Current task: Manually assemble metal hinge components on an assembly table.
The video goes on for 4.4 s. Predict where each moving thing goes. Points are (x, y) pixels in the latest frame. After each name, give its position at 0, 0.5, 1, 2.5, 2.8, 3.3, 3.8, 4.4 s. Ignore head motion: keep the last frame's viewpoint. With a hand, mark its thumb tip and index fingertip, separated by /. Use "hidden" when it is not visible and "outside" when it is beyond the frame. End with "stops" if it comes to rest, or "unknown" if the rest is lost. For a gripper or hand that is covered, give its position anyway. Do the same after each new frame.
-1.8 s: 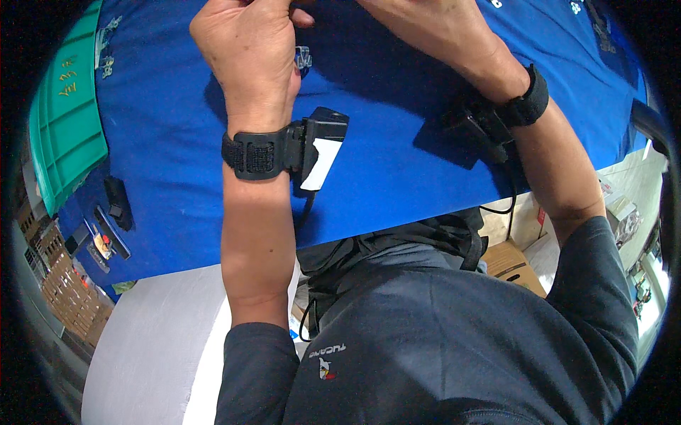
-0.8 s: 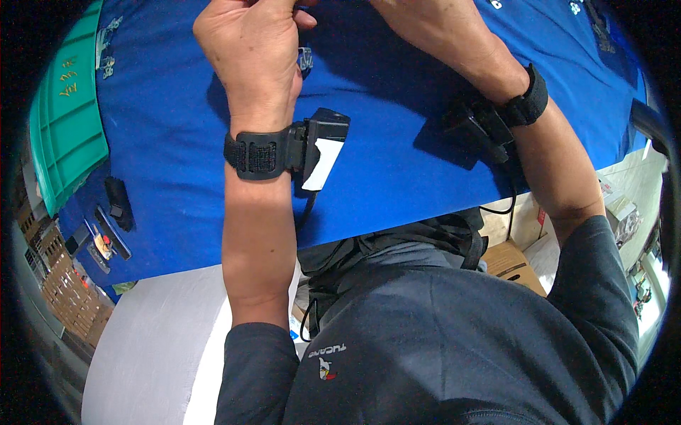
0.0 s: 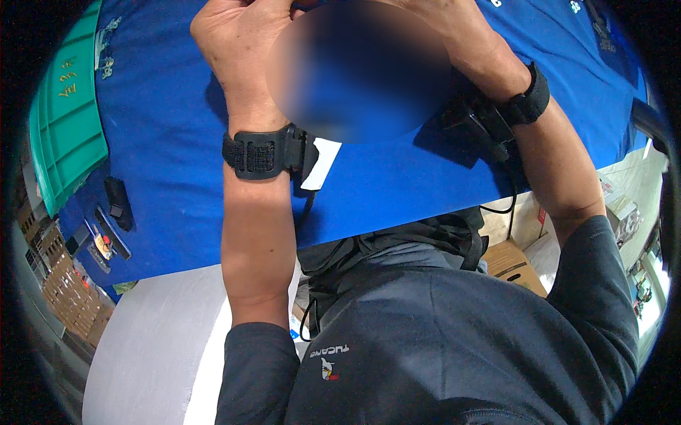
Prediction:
silver metal hinge: (309, 56) (309, 57) (311, 50) (114, 33) (104, 58) stops
silver metal hinge: hidden hidden hidden outside outside outside outside (277, 28)
left hand: outside outside outside (124, 39)/(113, 25) (120, 41)/(103, 30) outside outside outside
right hand: outside outside outside outside outside (303, 12)/(331, 12) (304, 5)/(329, 3) outside

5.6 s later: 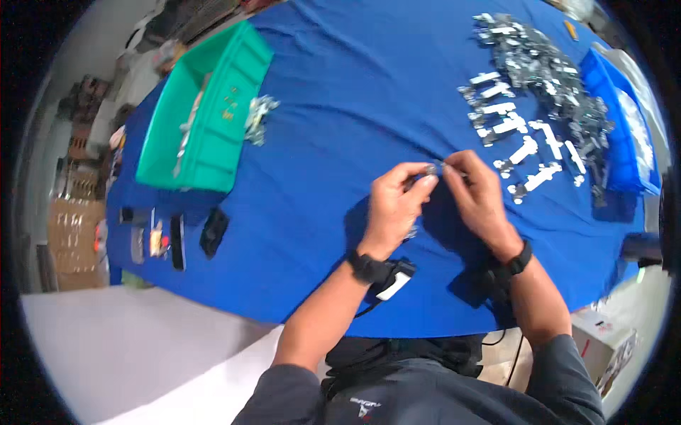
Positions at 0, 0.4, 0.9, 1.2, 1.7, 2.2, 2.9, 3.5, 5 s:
silver metal hinge: (417, 197) (419, 189) (414, 201) (430, 187) (430, 170) (420, 185) (403, 209) (403, 209) (410, 204)
thin metal pick tool: (447, 167) (445, 162) (447, 171) (451, 158) hidden hidden hidden hidden (431, 155)
left hand: (420, 183)/(419, 174) (432, 176)/(431, 169) (420, 176)/(420, 167) (433, 169)/(434, 163) (440, 166)/(439, 162) (434, 163)/(432, 153) (252, 217)/(228, 207) (364, 201)/(347, 171) (411, 179)/(409, 160)
right hand: (435, 172)/(436, 168) (445, 165)/(446, 164) (439, 173)/(443, 170) (452, 163)/(449, 155) (471, 158)/(461, 148) (477, 152)/(468, 144) (472, 155)/(461, 147) (455, 165)/(445, 156) (441, 161)/(439, 158)

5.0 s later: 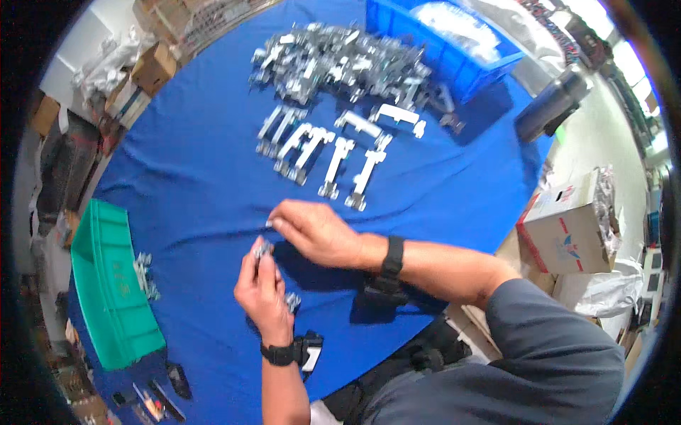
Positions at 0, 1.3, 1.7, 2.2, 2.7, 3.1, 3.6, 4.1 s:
silver metal hinge: (278, 276) (271, 276) (275, 277) (272, 272) (278, 280) (282, 292) stops
thin metal pick tool: (269, 223) (278, 236) (275, 239) (287, 225) (276, 231) hidden hidden hidden
left hand: (268, 254)/(261, 236) (258, 253)/(256, 242) (260, 252)/(258, 243) (259, 240)/(256, 231) stops
right hand: (279, 223)/(279, 219) (281, 242)/(280, 234) (284, 241)/(287, 236) (276, 231)/(283, 221) (281, 228)/(289, 218) stops

